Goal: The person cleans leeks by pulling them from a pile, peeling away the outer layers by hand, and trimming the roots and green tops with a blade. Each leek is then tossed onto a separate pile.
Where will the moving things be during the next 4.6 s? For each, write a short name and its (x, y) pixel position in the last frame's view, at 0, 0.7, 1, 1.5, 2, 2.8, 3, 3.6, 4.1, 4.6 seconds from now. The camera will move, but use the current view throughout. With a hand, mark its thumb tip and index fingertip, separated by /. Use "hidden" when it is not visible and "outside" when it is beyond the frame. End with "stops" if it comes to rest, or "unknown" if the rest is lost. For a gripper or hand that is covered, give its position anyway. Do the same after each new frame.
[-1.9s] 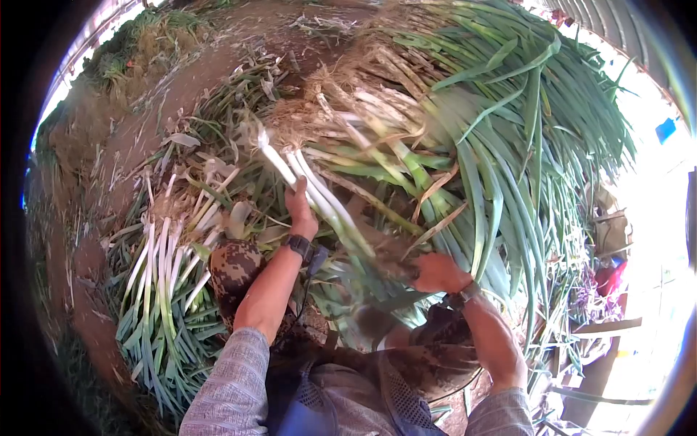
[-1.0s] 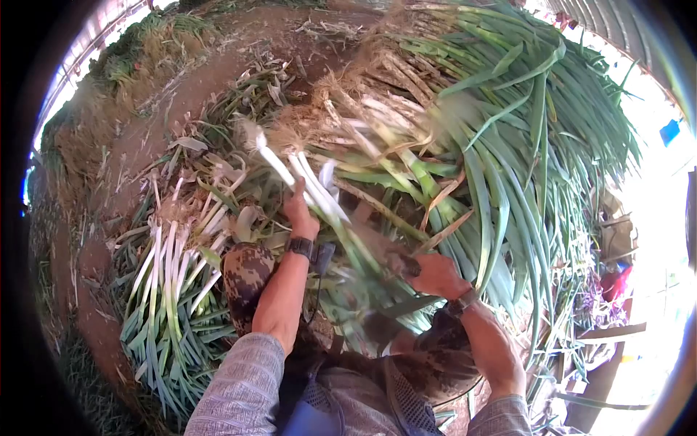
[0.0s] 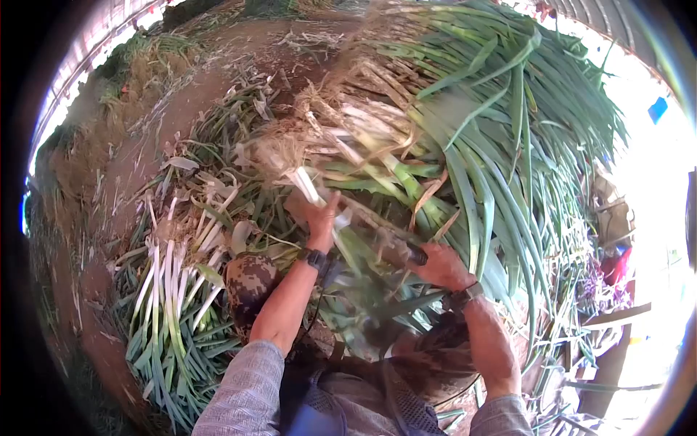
black-handled metal peeling tool: (401, 246) (413, 257) (398, 241) (390, 229) (401, 234) (374, 233) (370, 231) (380, 238) (399, 258) (393, 260)
bunch of white-stemmed leeks: (343, 234) (335, 212) (340, 209) (332, 198) (322, 205) (322, 211) (320, 208) (323, 210) (327, 210) (187, 175)
left hand: (329, 187)/(316, 186) (307, 159)/(312, 155) (312, 144)/(342, 158) (296, 138)/(329, 145) (287, 131)/(300, 133) (295, 134)/(301, 138) (289, 132)/(300, 136) (281, 128)/(303, 132) (315, 170)/(302, 159) (137, 86)/(142, 93)
right hand: (408, 257)/(417, 245) (428, 276)/(433, 266) (408, 254)/(418, 239) (398, 244)/(407, 228) (412, 250)/(421, 241) (381, 252)/(396, 239) (379, 249)/(394, 238) (389, 253)/(388, 231) (413, 275)/(419, 265) (413, 285)/(415, 272)

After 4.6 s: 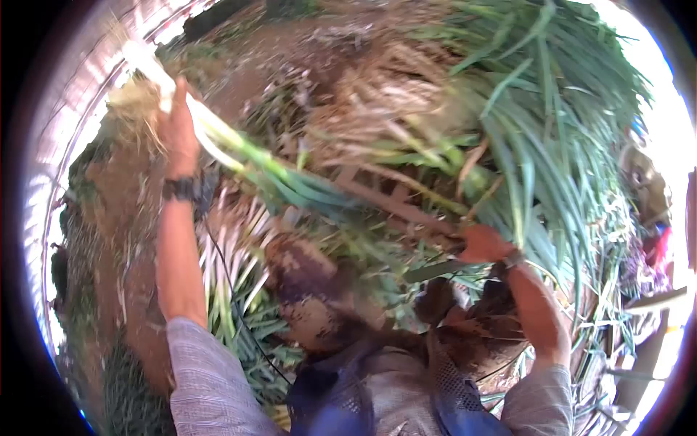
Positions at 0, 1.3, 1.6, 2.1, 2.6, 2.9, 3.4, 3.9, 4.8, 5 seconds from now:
black-handled metal peeling tool: (441, 229) (474, 225) (468, 217) (445, 208) (441, 199) (461, 190) (479, 198) (501, 222) (431, 184) (425, 175)
thin single leek: (412, 184) (416, 184) (414, 175) (396, 179) (361, 182) (372, 184) (356, 172) stops
pair of thick leeks: hidden hidden hidden hidden (421, 154) (421, 154) (421, 154) (428, 176) (420, 195) (419, 195)
left hand: (187, 78)/(191, 84) (390, 178)/(391, 178) (398, 168)/(399, 168) (398, 182)/(408, 183) (325, 149)/(336, 147) (372, 171)/(377, 182) (412, 151)/(411, 149) (422, 161)/(426, 161) (423, 184)/(428, 182) (421, 180)/(429, 182)
right hand: (461, 252)/(463, 240) (483, 241)/(496, 237) (474, 235)/(481, 228) (451, 220)/(462, 216) (448, 220)/(457, 212) (465, 213)/(475, 208) (487, 215)/(500, 208) (511, 238)/(520, 232) (434, 193)/(449, 187) (422, 185)/(439, 180)

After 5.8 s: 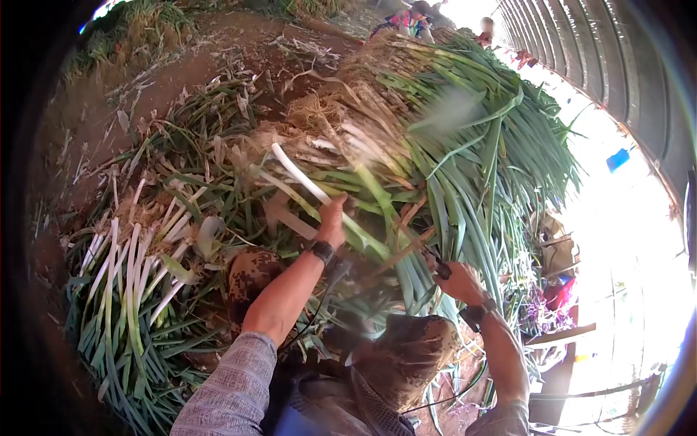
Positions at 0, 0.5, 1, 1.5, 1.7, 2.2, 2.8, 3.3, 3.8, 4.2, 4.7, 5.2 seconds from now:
black-handled metal peeling tool: (428, 256) (417, 236) (416, 220) (405, 228) (402, 216) (396, 227) (394, 252) (370, 233) (371, 234) (384, 255) (365, 253) (370, 244)
pair of thick leeks: (359, 232) (365, 221) (369, 219) (374, 242) (375, 240) (371, 234) (373, 238) (359, 247) (353, 251) (316, 251) (313, 256) (197, 195)
left hand: (343, 187)/(344, 194) (359, 186)/(361, 186) (366, 191)/(368, 190) (376, 226)/(380, 223) (376, 232)/(379, 225) (366, 213)/(373, 213) (336, 166)/(348, 173) (334, 197)/(345, 201) (338, 220)/(339, 216) (289, 198)/(284, 198) (288, 212)/(286, 212) (138, 119)/(140, 107)
right hand: (436, 273)/(443, 271) (424, 252)/(434, 252) (418, 238)/(428, 237) (409, 240)/(422, 239) (403, 229)/(415, 228) (396, 236)/(406, 233) (402, 267)/(406, 259) (376, 248)/(384, 242) (378, 255)/(380, 241) (393, 273)/(395, 265) (376, 272)/(383, 263) (374, 257)/(383, 256)

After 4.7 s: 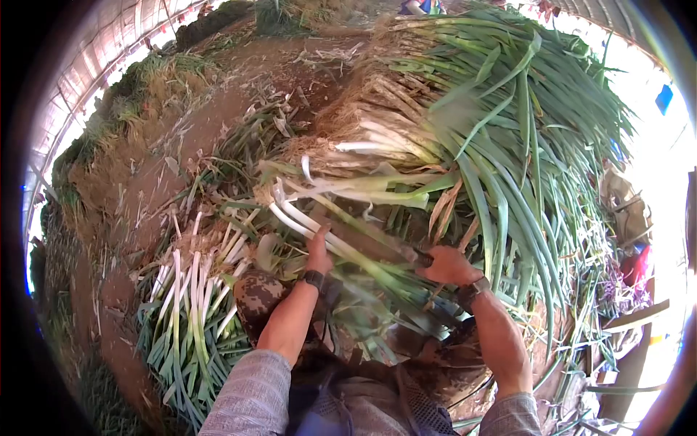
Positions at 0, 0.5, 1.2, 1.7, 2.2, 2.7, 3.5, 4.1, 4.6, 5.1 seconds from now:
black-handled metal peeling tool: (405, 251) (412, 240) (399, 249) (398, 254) (394, 248) (385, 232) (378, 241) (440, 211) (504, 175) (514, 164)
thin single leek: (359, 223) (359, 223) (359, 223) (353, 234) (355, 250) (354, 252) (337, 243) (110, 215) hidden hidden
pair of thick leeks: (359, 259) (230, 222) (167, 296) (167, 296) (167, 296) (167, 296) hidden hidden hidden hidden
bundle of unpeeled leeks: hidden hidden hidden (418, 152) (418, 152) (418, 152) (418, 152) (418, 152) (418, 152) (432, 138)
left hand: (326, 220)/(326, 221) (157, 176)/(157, 166) (254, 209)/(254, 214) (318, 190)/(318, 197) (326, 193)/(333, 198) (329, 204)/(339, 207) (326, 209)/(327, 225) (115, 163)/(111, 174) (351, 132)/(349, 124) (441, 120)/(425, 122)
right hand: (417, 270)/(427, 259) (416, 254)/(429, 251) (408, 266)/(417, 256) (405, 265)/(415, 258) (402, 260)/(410, 250) (390, 248)/(398, 235) (390, 256)/(395, 240) (448, 239)/(459, 240) (519, 196)/(531, 196) (527, 192)/(539, 195)

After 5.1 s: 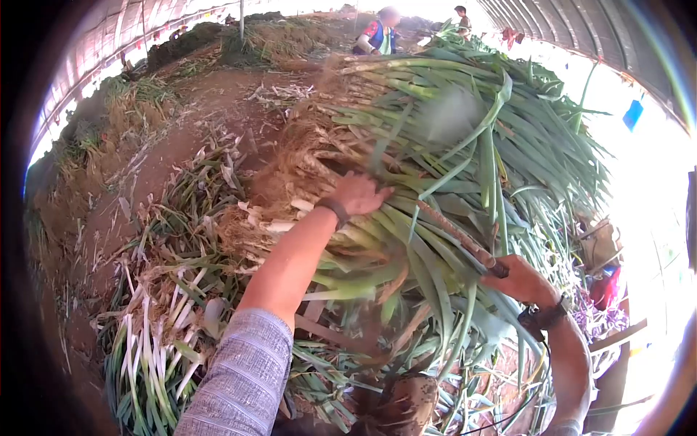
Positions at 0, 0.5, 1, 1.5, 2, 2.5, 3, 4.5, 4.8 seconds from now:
black-handled metal peeling tool: (470, 245) (455, 297) (432, 327) (401, 305) (407, 309) (409, 391) (400, 391) (368, 347) (362, 349)
bundle of unpeeled leeks: (376, 213) (356, 252) (336, 281) (319, 269) stops
long leek with leafy top: hidden hidden (342, 251) (352, 253) (328, 259) (364, 361) (352, 351) (348, 345) (344, 344)
left hand: (388, 190)/(371, 190) (369, 243)/(361, 234) (333, 300)/(328, 272) (312, 299)/(311, 298) (333, 254)/(332, 259) (355, 360)/(358, 360) (330, 330)/(340, 326) (332, 321)/(335, 321) (314, 313)/(305, 303)
right hand: (484, 279)/(499, 278) (473, 334)/(488, 327) (447, 352)/(464, 344) (408, 328)/(426, 322) (417, 338)/(440, 334) (416, 409)/(434, 405) (397, 409)/(416, 410) (373, 364)/(390, 359) (365, 365)/(383, 358)

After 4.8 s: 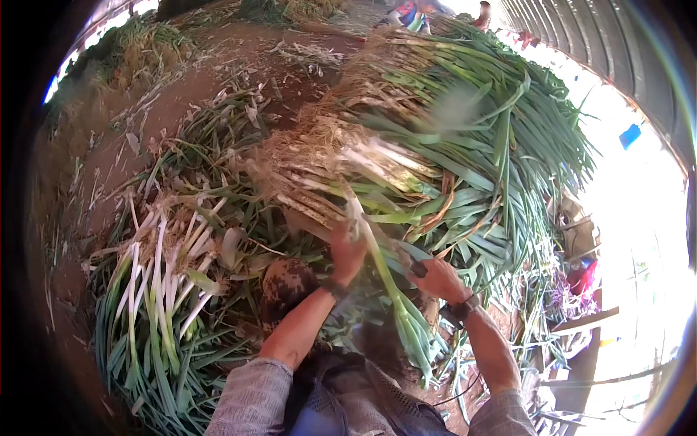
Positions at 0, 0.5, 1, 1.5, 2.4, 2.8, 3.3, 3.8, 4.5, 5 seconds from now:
black-handled metal peeling tool: (405, 259) (414, 267) (416, 272) (415, 271) (360, 235) (346, 225) (412, 251) (426, 258) (421, 255) (408, 248)
long leek with leafy top: (380, 262) (387, 274) (389, 286) (349, 297) (352, 284) (349, 273) (356, 270) (372, 271) (365, 269) (359, 275)
slender leeks with green tops: (321, 210) (321, 210) (321, 210) (321, 210) (321, 210) (321, 210) (339, 228) (350, 228) (355, 241) (345, 251)
left hand: (361, 228)/(352, 219) (372, 227)/(371, 230) (375, 247)/(373, 245) (322, 240)/(322, 246) (331, 236)/(338, 236) (313, 216)/(317, 213) (312, 202)/(315, 202) (325, 197)/(330, 196) (333, 209)/(336, 209) (331, 230)/(333, 230)
right hand: (409, 272)/(421, 270) (417, 276)/(428, 274) (422, 279)/(433, 274) (423, 284)/(434, 277) (364, 243)/(377, 234) (350, 234)/(365, 227) (415, 265)/(426, 257) (433, 276)/(440, 264) (429, 271)/(434, 261) (413, 259)/(423, 254)

